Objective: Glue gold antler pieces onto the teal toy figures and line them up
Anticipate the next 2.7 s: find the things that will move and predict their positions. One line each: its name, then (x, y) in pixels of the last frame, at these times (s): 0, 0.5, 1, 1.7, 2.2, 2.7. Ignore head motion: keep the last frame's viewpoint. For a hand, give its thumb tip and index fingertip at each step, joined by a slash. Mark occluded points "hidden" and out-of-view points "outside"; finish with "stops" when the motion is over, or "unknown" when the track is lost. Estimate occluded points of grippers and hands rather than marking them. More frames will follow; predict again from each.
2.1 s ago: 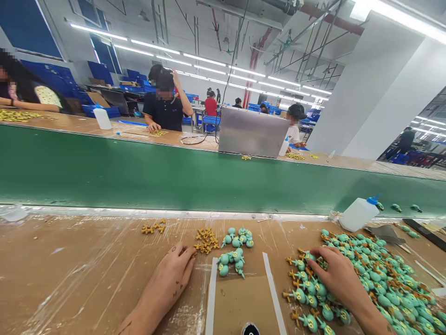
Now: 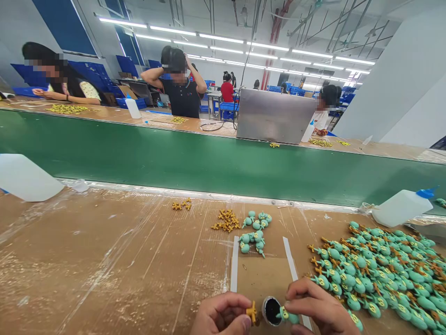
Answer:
teal toy figure: (288, 316) (294, 294) (299, 275) (324, 254) hidden hidden
gold antler piece: hidden hidden (286, 274) (311, 247) hidden hidden

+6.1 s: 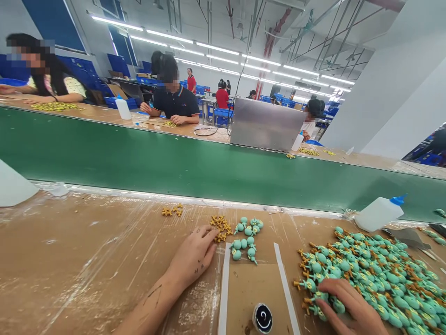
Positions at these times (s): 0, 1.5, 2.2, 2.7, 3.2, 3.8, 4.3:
teal toy figure: hidden (279, 313) (263, 311) (315, 283) (310, 284) hidden hidden
gold antler piece: hidden (242, 306) (278, 291) (299, 282) (297, 282) hidden hidden
teal toy figure: (236, 254) (236, 254) (236, 254) (236, 254) (236, 254) (231, 248) (297, 296)
left hand: (211, 242)/(221, 237) (244, 309)/(239, 303) unknown
right hand: (314, 293)/(313, 293) (283, 321)/(282, 309) (265, 323)/(266, 308) (319, 293)/(318, 285) (331, 301)/(329, 295) (235, 260)/(225, 258) (295, 300)/(288, 292)

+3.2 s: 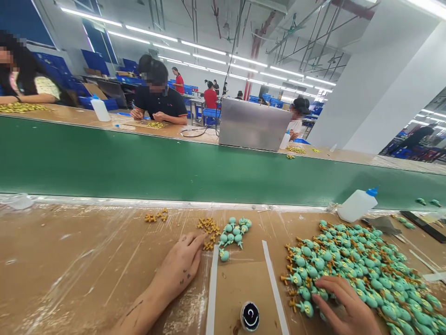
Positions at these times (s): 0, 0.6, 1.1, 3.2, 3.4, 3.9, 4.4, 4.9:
teal toy figure: (224, 254) (218, 251) (282, 292) (274, 289) (311, 274) hidden hidden hidden
gold antler piece: hidden hidden hidden (259, 283) (296, 270) hidden hidden hidden
teal toy figure: hidden hidden hidden hidden hidden hidden (244, 241) (255, 262)
left hand: (197, 248)/(210, 242) (200, 250)/(207, 253) (200, 253)/(201, 257) unknown
right hand: (315, 292)/(314, 287) (223, 262)/(212, 262) (280, 296)/(274, 289) (284, 301)/(280, 287) (313, 283)/(312, 276) (321, 290)/(317, 284) (244, 247)/(240, 246) (252, 264)/(251, 261)

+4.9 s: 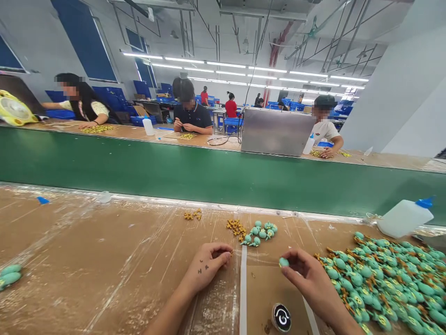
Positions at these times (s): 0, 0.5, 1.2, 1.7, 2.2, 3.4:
teal toy figure: (284, 263) (293, 313) (288, 304) (277, 308) (297, 301) hidden
gold antler piece: hidden (234, 283) (264, 312) (271, 305) (279, 298) hidden
left hand: (230, 253)/(234, 254) (237, 267)/(232, 286) (263, 309)/(261, 315) unknown
right hand: (281, 265)/(279, 263) (293, 319)/(288, 308) (299, 315)/(287, 297) (288, 318)/(277, 301) (308, 317)/(299, 295) (275, 238)/(266, 237)

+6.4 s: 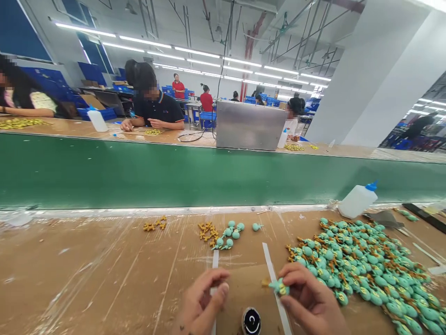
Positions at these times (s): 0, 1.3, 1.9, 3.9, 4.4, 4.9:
teal toy figure: (256, 227) (257, 231) outside hidden hidden (309, 263)
gold antler piece: hidden (202, 279) (209, 286) hidden hidden (292, 259)
left hand: (224, 275)/(226, 271) (206, 276)/(204, 280) (212, 289)/(208, 284) unknown
right hand: (290, 294)/(286, 284) (259, 231)/(250, 232) (268, 326)/(257, 311) unknown

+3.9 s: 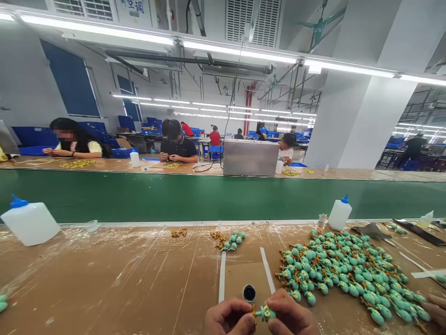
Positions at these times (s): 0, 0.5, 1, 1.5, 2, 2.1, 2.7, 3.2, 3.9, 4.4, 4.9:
teal toy figure: hidden hidden (286, 246) (270, 246) hidden hidden hidden hidden hidden hidden hidden
gold antler piece: hidden hidden (281, 255) (270, 262) hidden hidden hidden hidden hidden hidden hidden
teal toy figure: hidden hidden (233, 246) (233, 246) (235, 254) (237, 256) (255, 275) (256, 281) (237, 253) (242, 253) (288, 258)
gold antler piece: hidden hidden hidden hidden hidden hidden hidden hidden (230, 265) (237, 262) (281, 257)

